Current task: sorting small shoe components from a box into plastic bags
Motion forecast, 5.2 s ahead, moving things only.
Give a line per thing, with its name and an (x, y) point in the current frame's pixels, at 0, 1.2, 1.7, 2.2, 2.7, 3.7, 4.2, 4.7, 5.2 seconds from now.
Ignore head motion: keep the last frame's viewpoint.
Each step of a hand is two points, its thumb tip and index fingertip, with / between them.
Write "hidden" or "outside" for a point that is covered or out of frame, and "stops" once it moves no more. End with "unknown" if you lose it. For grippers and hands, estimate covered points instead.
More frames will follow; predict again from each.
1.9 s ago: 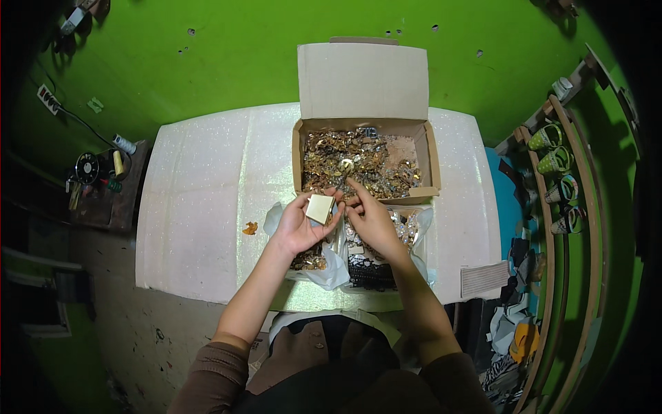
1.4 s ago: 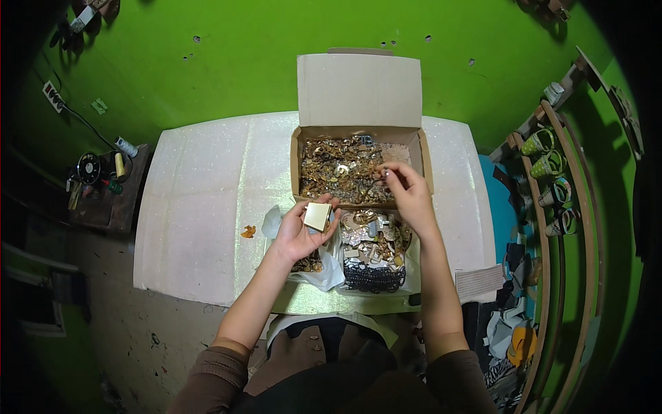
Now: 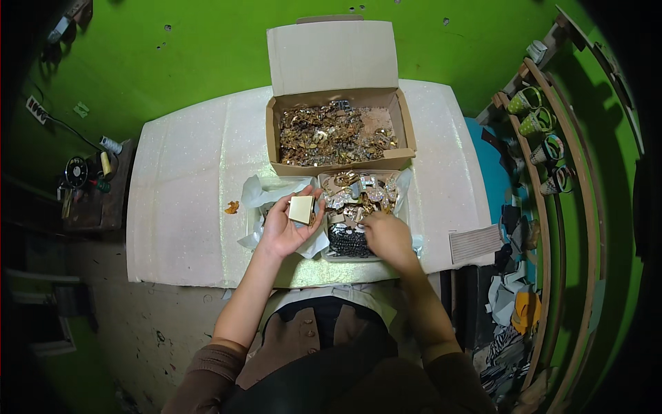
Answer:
square gold buckle plate: (301, 208) (315, 221) (326, 224) (336, 224) (339, 211) (387, 176) (382, 177) (376, 180) (376, 180)
handful of small gold and grey metal fittings: hidden hidden hidden hidden (334, 226) (299, 213) (310, 212) (310, 219) (310, 218)
left hand: (293, 194)/(309, 186) (307, 206)/(324, 198) (315, 209)/(329, 200) (319, 215)/(331, 200) (316, 215)/(328, 199) (285, 201)/(293, 186) (296, 202)/(304, 186) (297, 203)/(310, 188) unknown
right hand: (368, 233)/(365, 230) (416, 198)/(416, 196) (417, 202)/(419, 193) (336, 238)/(343, 208) (349, 217)/(344, 209) (389, 184)/(389, 176) (379, 194)/(376, 184) (327, 215)/(328, 207) (368, 182)/(371, 180)

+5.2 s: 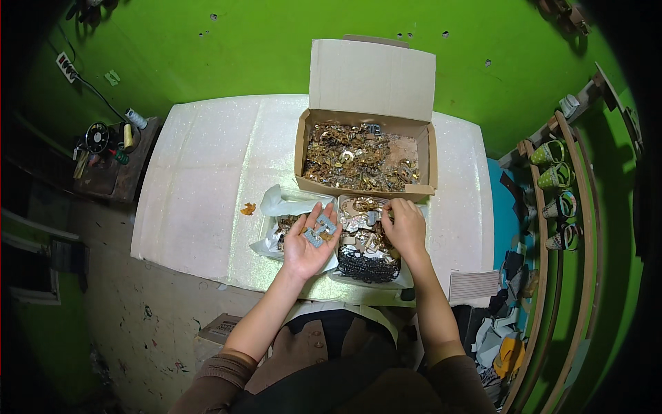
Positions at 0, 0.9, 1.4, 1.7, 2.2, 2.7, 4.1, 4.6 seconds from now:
handful of small gold and grey metal fittings: (324, 236) (323, 235) (322, 237) (320, 235) (322, 238) (323, 239) (302, 244) (290, 237)
right hand: (385, 210)/(389, 209) (340, 226)/(340, 221) (335, 229)/(337, 224) (335, 235)/(336, 228) (335, 253)/(333, 247) (358, 224)/(363, 224) (315, 249)/(314, 240) (324, 227)/(324, 223)

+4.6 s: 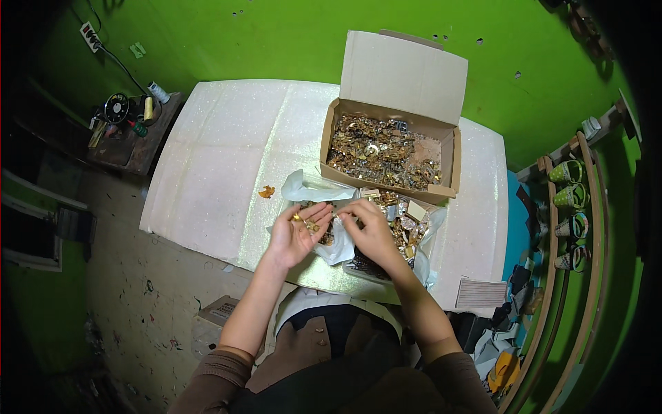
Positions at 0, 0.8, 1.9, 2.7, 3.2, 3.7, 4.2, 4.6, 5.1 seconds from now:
white plastic bag of small gold fittings: (321, 226) (321, 226) (300, 218) (309, 213) (309, 222) (301, 230) stops
left hand: (300, 205)/(324, 204) (295, 200)/(315, 200) (298, 189)/(309, 185) (303, 248)/(310, 225) (279, 252)/(286, 249) (278, 238)/(268, 233) (263, 246)/(260, 245) (256, 252)/(254, 254) (283, 225)/(279, 210)
right hand: (344, 218)/(345, 214) (360, 225)/(358, 221) (346, 206)/(350, 203) (333, 259)/(329, 242) (335, 271)/(336, 258) (307, 200)/(307, 196) (326, 185)/(325, 187) (346, 170)/(347, 176) (323, 211)/(318, 204)

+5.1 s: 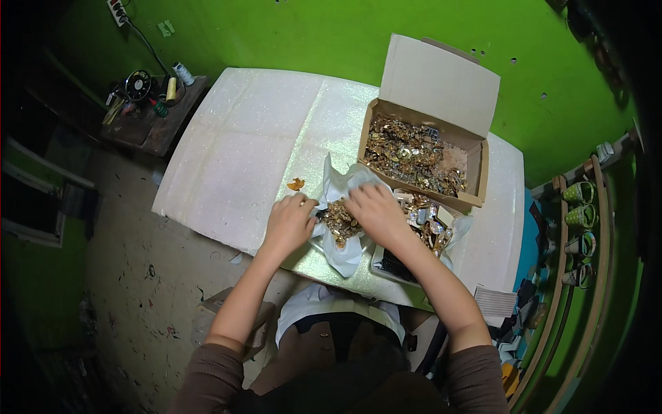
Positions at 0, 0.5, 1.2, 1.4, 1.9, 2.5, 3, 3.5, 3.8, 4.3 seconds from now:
white plastic bag of small gold fittings: (339, 221) (341, 220) (343, 228) (344, 227) (354, 221) stops
left hand: (313, 219)/(311, 203) (319, 206)/(316, 203) (313, 221)/(312, 199) (319, 249)/(336, 199) (381, 252)/(394, 239) (367, 258)/(378, 249) (391, 259)/(396, 241) (414, 197)/(415, 170) (407, 165)/(407, 148) (402, 170)/(404, 162)
right hand: (358, 208)/(353, 200) (365, 237)/(363, 237) (366, 250)/(369, 249) (349, 258)/(357, 252) (441, 249)/(452, 234) (458, 261)/(461, 250) (445, 262)/(446, 250) (481, 193)/(491, 173) (462, 173)/(457, 162) (453, 185)/(447, 177)

